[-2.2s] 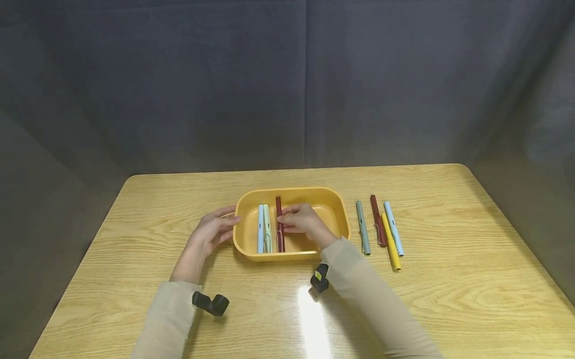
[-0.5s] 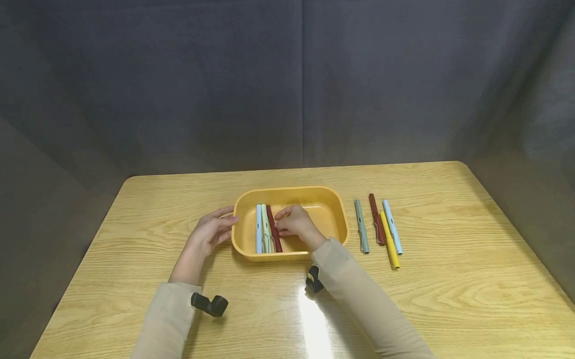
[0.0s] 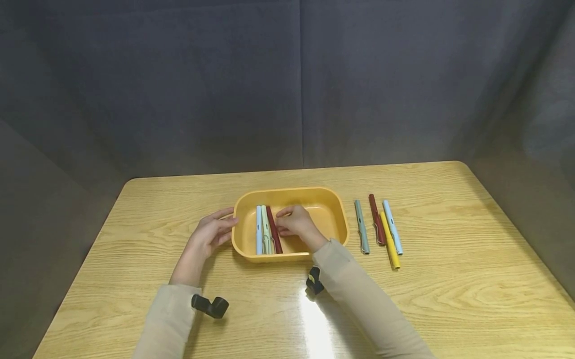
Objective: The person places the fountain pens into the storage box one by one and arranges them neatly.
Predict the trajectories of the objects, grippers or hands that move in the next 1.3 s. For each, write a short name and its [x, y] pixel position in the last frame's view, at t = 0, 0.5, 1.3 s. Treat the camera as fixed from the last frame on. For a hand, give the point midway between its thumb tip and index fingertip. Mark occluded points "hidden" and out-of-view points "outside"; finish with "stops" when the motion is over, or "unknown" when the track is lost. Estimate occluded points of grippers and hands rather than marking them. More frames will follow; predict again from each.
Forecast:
right hand: [277, 218] [277, 211] [291, 196]

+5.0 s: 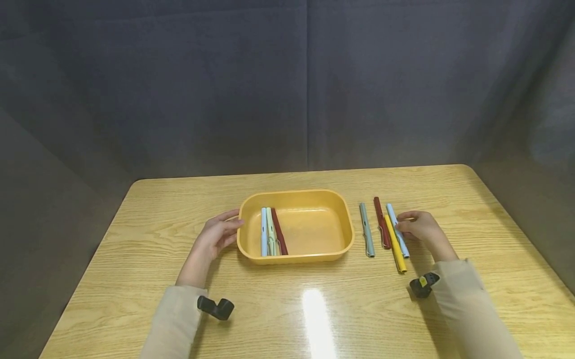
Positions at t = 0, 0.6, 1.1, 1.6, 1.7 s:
light blue fountain pen: [398, 230] [398, 230] [404, 223] [399, 211] [396, 209]
right hand: [392, 221] [392, 223] [398, 216] [394, 204] [392, 202]

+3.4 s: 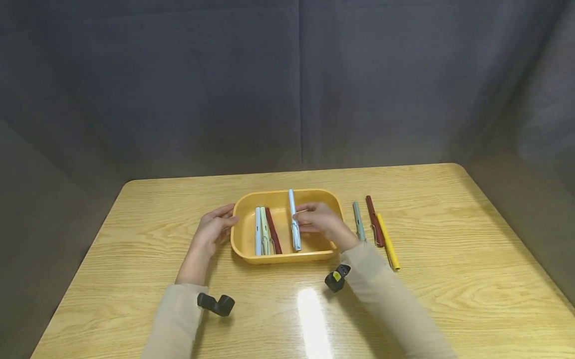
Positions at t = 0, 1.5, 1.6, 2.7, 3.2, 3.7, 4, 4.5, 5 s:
light blue fountain pen: [295, 220] [283, 228] stops
right hand: [295, 212] [284, 221] [284, 222] [283, 224] [283, 224] [283, 221] [283, 215] [287, 207] [304, 196]

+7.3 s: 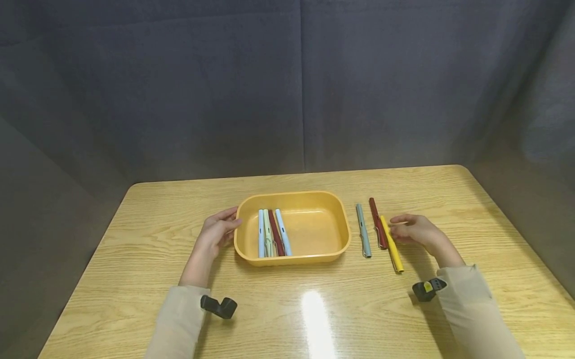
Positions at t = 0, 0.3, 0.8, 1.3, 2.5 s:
yellow fountain pen: [392, 244] [392, 244] [390, 244] [392, 245] [392, 218]
right hand: [386, 224] [385, 227] [382, 230] [383, 232] [383, 204]

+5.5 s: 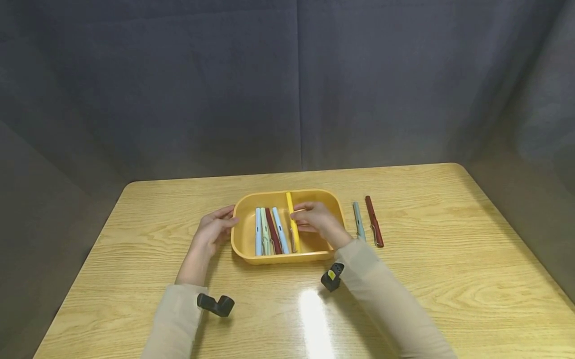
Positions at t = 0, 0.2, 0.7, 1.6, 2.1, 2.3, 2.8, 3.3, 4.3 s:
right hand: [293, 211] [292, 212] [291, 216] [291, 220] [291, 221] [290, 222] [290, 222] [292, 220] [328, 192]

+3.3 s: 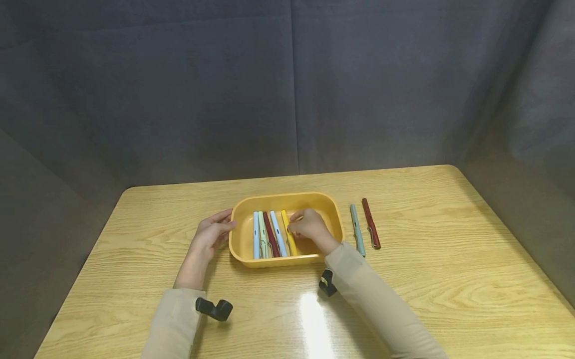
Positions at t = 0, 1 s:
right hand: [290, 223] [326, 195]

